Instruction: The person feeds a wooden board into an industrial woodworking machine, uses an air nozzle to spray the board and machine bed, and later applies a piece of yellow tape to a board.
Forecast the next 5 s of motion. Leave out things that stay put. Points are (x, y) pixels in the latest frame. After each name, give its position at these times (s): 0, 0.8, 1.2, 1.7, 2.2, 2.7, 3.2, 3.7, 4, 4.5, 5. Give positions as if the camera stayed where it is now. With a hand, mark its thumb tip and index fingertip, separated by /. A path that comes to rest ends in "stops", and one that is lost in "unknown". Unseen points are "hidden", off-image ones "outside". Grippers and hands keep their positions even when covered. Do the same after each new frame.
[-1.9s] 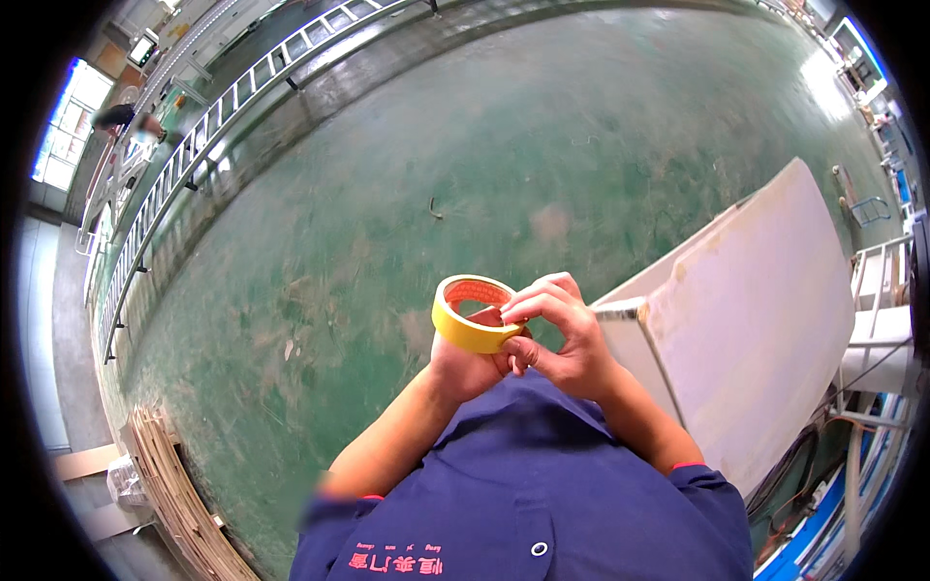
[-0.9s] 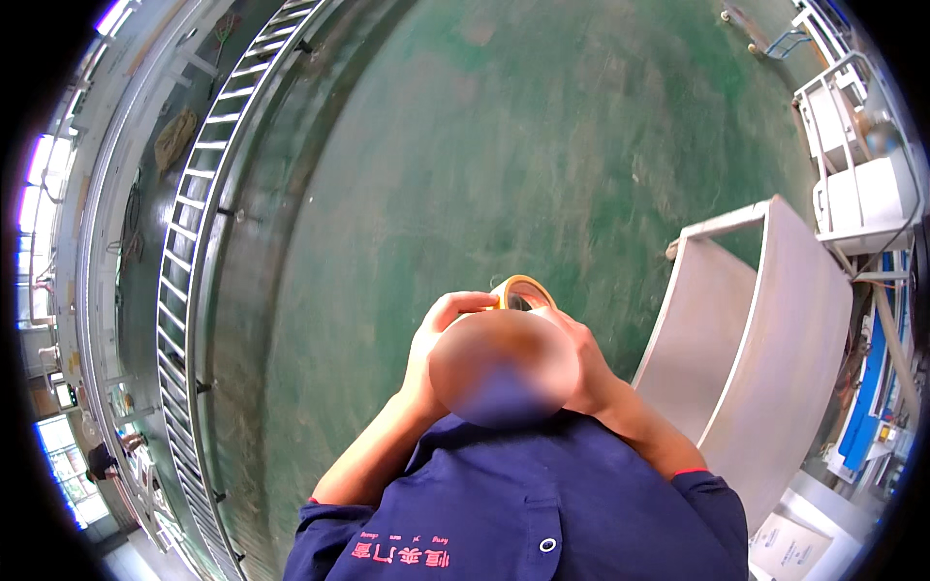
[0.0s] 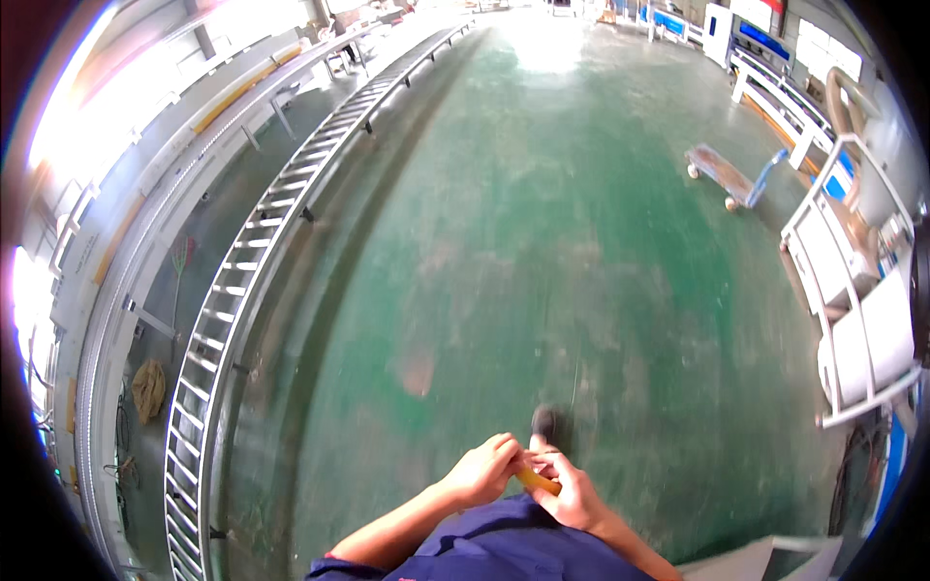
roll of yellow tape: (536, 479) (531, 127) (512, 84) (508, 57) (512, 41) (507, 30) (506, 20) (501, 16) stops
left hand: (514, 465)/(513, 460) (520, 130)/(519, 132) (504, 88)/(503, 89) (501, 60)/(501, 59) (505, 41)/(505, 42) (503, 31)/(503, 31) (500, 20)/(500, 20) (495, 17)/(494, 17) stops
right hand: (528, 491)/(532, 462) (526, 120)/(527, 116) (510, 77)/(508, 73) (508, 54)/(508, 53) (511, 38)/(512, 40) (508, 28)/(509, 30) (506, 19)/(507, 20) (500, 16)/(502, 17) stops

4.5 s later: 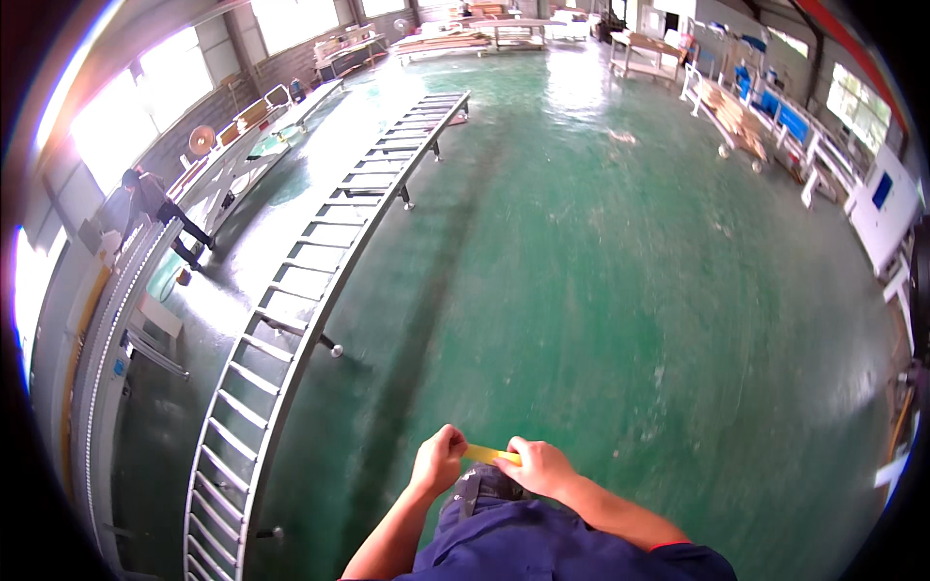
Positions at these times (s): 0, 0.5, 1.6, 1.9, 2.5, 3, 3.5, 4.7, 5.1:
roll of yellow tape: (509, 459) (562, 241) (534, 96) (525, 82) (508, 64) (492, 54) (464, 45) (413, 38) (404, 40)
strip of yellow tape: (481, 453) (542, 236) (524, 93) (515, 80) (500, 64) (485, 54) (459, 47) (409, 39) (400, 41)
left hand: (463, 445)/(460, 442) (528, 229)/(525, 229) (517, 89)/(516, 90) (507, 79)/(506, 79) (495, 63)/(494, 64) (480, 53)/(479, 54) (455, 48)/(454, 48) (405, 41)/(404, 40) (396, 41)/(396, 41)
right hand: (498, 461)/(514, 456) (554, 237)/(564, 246) (532, 93)/(536, 99) (522, 79)/(523, 84) (507, 62)/(508, 65) (492, 53)/(493, 55) (464, 45)/(466, 46) (413, 38)/(414, 38) (404, 40)/(405, 41)

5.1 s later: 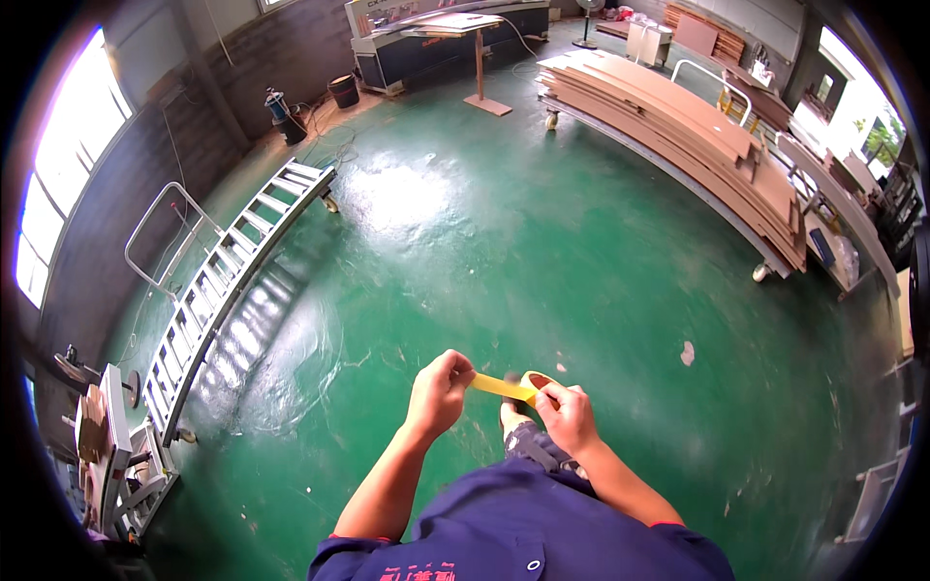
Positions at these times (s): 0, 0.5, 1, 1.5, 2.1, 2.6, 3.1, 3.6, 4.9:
roll of yellow tape: (542, 389) (492, 176) (503, 98) (492, 51) (522, 31) (540, 16) (556, 11) (543, 7) (468, 6)
strip of yellow tape: (500, 386) (461, 186) (485, 96) (475, 53) (512, 30) (530, 15) (548, 11) (538, 8) (469, 6)
left hand: (468, 376)/(463, 372) (440, 186)/(437, 186) (473, 90)/(471, 88) (464, 52)/(463, 51) (506, 27)/(505, 26) (524, 13)/(524, 13) (542, 10)/(542, 10) (532, 9)/(532, 8) (471, 6)/(470, 6)
right hand: (539, 398)/(539, 401) (489, 178)/(493, 187) (502, 97)/(502, 102) (490, 52)/(489, 55) (522, 32)/(522, 34) (540, 17)/(541, 18) (556, 12)/(557, 13) (544, 8)/(544, 9) (470, 5)/(470, 6)

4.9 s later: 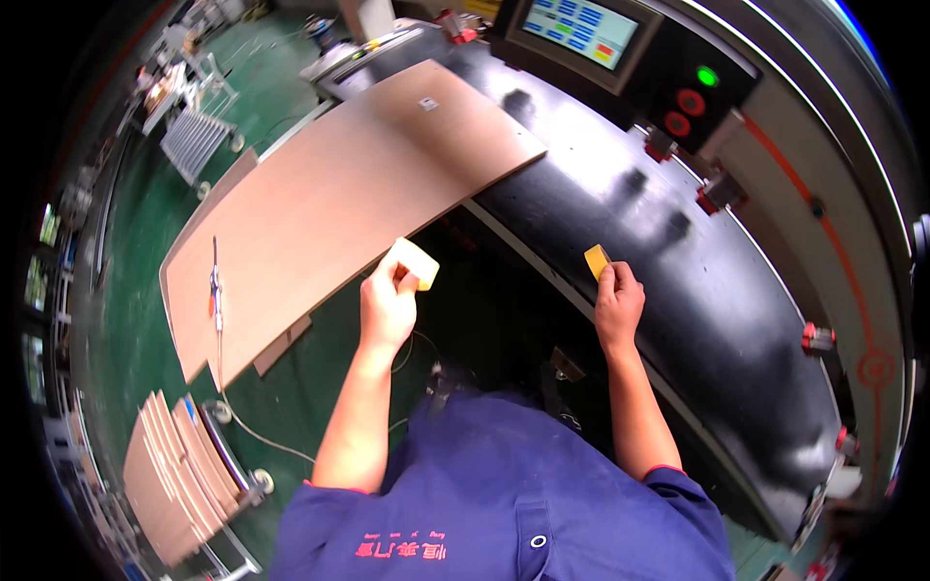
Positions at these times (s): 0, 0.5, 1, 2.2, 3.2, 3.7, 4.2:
roll of yellow tape: (599, 263) (569, 199) (572, 188) (572, 188) (572, 188) (572, 188) hidden
strip of yellow tape: (416, 263) (436, 166) (436, 122) (431, 109) stops
left hand: (413, 273)/(413, 267) (425, 165)/(423, 163) (426, 116)/(425, 117) (424, 104)/(423, 105) stops
right hand: (607, 269)/(604, 274) (556, 216)/(566, 203) (454, 142)/(457, 148) (443, 125)/(448, 132) (445, 126)/(463, 120) stops

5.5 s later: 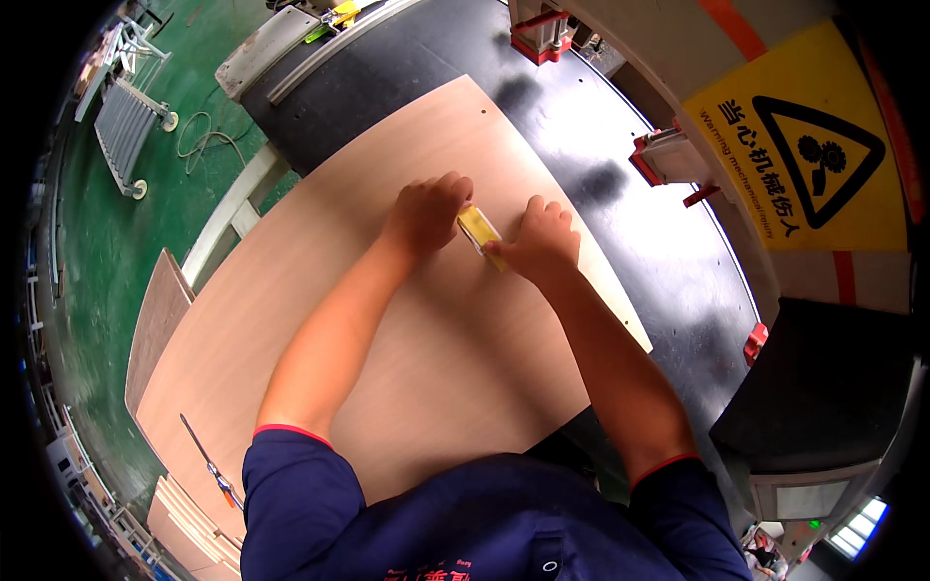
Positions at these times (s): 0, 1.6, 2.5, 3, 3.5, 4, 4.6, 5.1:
left hand: (462, 199)/(458, 200) (468, 199)/(453, 167) (475, 230)/(463, 174) (472, 242)/(466, 173) (445, 208)/(457, 169) (464, 202)/(462, 171) (467, 194)/(463, 173) (460, 189)/(460, 174)
right hand: (490, 249)/(534, 221) (493, 247)/(525, 211) (496, 266)/(521, 220) (495, 267)/(521, 219) (496, 265)/(520, 223) (502, 251)/(520, 223) (503, 251)/(520, 224) (511, 264)/(519, 225)

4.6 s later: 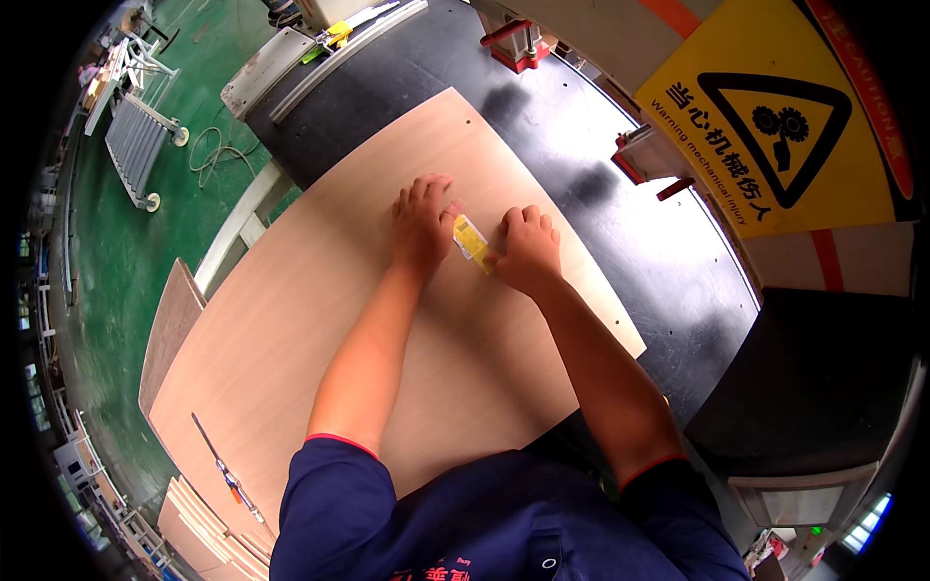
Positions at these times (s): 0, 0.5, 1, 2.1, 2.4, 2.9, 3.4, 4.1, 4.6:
left hand: (454, 203)/(450, 183) (449, 199)/(448, 184) (457, 202)/(448, 183) (465, 220)/(451, 185) (479, 238)/(450, 179) (455, 221)/(450, 188) (473, 240)/(448, 188) (499, 296)/(490, 263) (493, 288)/(485, 253)
right hand: (493, 256)/(508, 229) (499, 268)/(506, 230) (487, 312)/(486, 266) (485, 319)/(497, 273) (486, 318)/(499, 273) (486, 322)/(498, 273) (497, 347)/(506, 302) (503, 369)/(512, 325) (513, 383)/(521, 337)

